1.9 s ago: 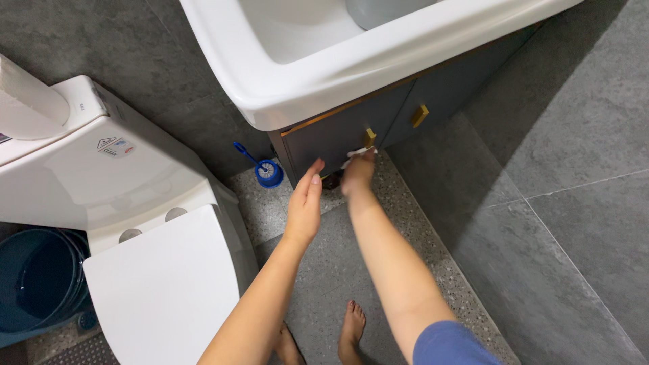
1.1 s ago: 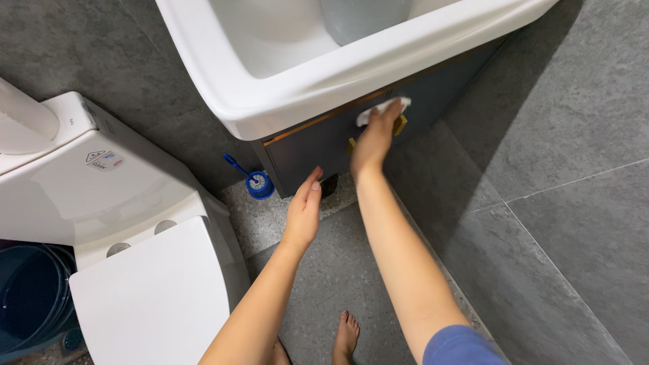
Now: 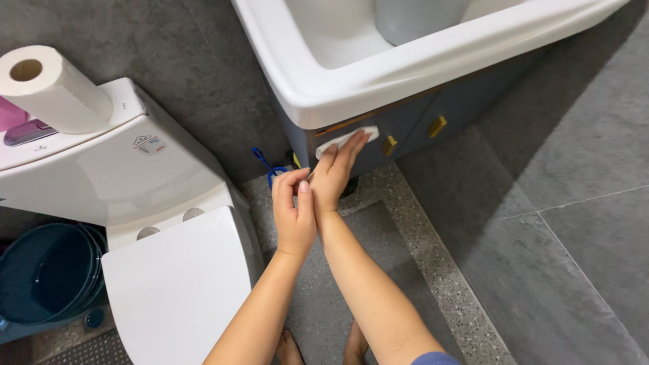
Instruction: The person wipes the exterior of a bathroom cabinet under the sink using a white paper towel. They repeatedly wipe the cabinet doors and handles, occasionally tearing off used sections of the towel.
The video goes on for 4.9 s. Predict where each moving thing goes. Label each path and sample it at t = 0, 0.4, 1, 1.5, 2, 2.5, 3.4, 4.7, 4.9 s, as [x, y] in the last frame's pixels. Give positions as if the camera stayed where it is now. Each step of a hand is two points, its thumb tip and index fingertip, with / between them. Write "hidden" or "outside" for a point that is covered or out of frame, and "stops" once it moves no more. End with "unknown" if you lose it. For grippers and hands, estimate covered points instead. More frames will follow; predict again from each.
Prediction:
white paper towel: [347, 141] [342, 167] [397, 158] [399, 139] [421, 151] [425, 136] [436, 99] [454, 97] [399, 134]
left hand: [307, 186]/[307, 171] [308, 168]/[297, 137] [351, 198]/[351, 175] [383, 177]/[381, 150] [418, 155]/[429, 123] [405, 170]/[422, 140] [355, 182]/[363, 153] [368, 183]/[374, 146] [368, 185]/[375, 148]
right hand: [334, 147]/[360, 133] [333, 167]/[341, 154] [401, 152]/[403, 144] [395, 146]/[405, 132] [424, 150]/[414, 141] [411, 157]/[397, 154] [447, 98]/[453, 94] [461, 97]/[469, 93] [401, 136]/[406, 132]

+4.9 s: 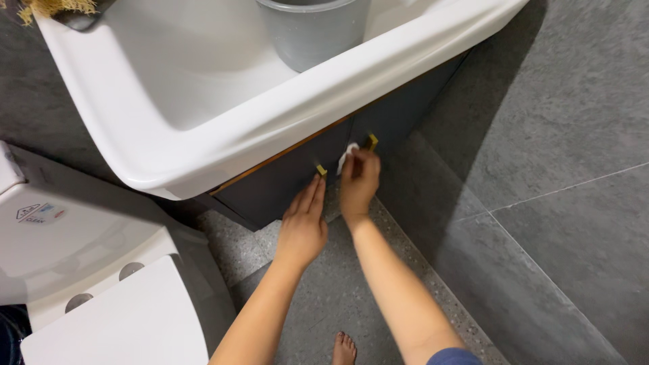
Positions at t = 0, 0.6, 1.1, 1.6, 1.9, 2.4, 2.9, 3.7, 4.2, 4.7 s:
white paper towel: [348, 156] [332, 170] [352, 166] [379, 138] [364, 154] [317, 181] [330, 179] [374, 153] [353, 164] [338, 176]
right hand: [350, 158]/[354, 154] [333, 173]/[337, 170] [362, 159]/[364, 155] [378, 143]/[378, 136] [370, 152]/[363, 147] [333, 186]/[318, 177] [328, 190]/[327, 187] [379, 153]/[381, 150] [359, 163]/[362, 157] [343, 172]/[346, 167]

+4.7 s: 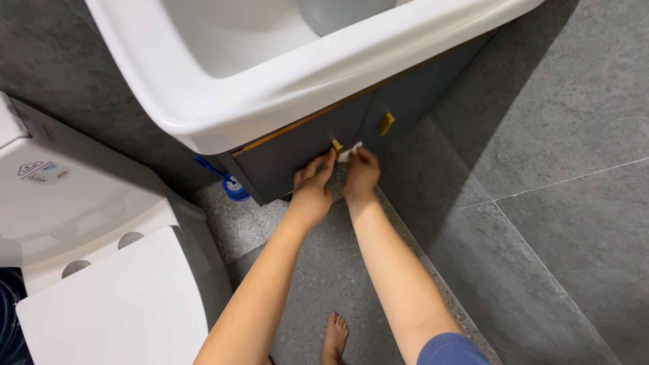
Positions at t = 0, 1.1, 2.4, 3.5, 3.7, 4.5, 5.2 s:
white paper towel: [349, 153] [321, 159] [252, 148] [286, 189] [300, 174] hidden hidden
left hand: [323, 192]/[333, 154] [220, 231]/[226, 204] [233, 195]/[241, 177] [215, 213]/[219, 203] [225, 209]/[230, 200] [235, 204]/[240, 196] [231, 271]/[235, 261]
right hand: [354, 150]/[357, 145] [321, 160]/[330, 153] [256, 178]/[240, 167] [288, 190]/[289, 184] [302, 177]/[302, 173] [302, 189]/[301, 174] [288, 263]/[290, 249]

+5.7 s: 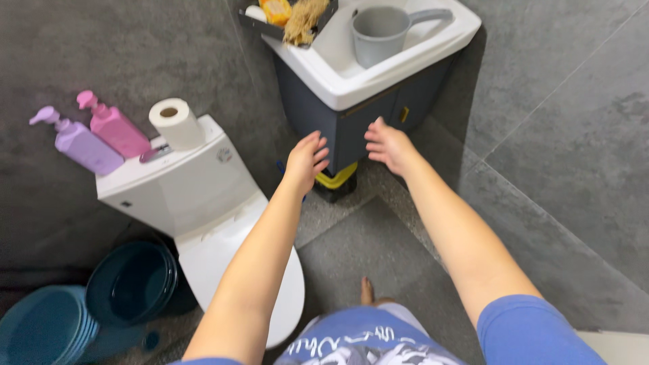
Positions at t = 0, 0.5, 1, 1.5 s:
left hand: [313, 140]/[317, 134] [315, 119]/[330, 115] [330, 125]/[344, 119] [347, 149]/[349, 146]
right hand: [380, 121]/[370, 129] [452, 104]/[417, 106] [458, 100]/[420, 104] [559, 49]/[542, 56]

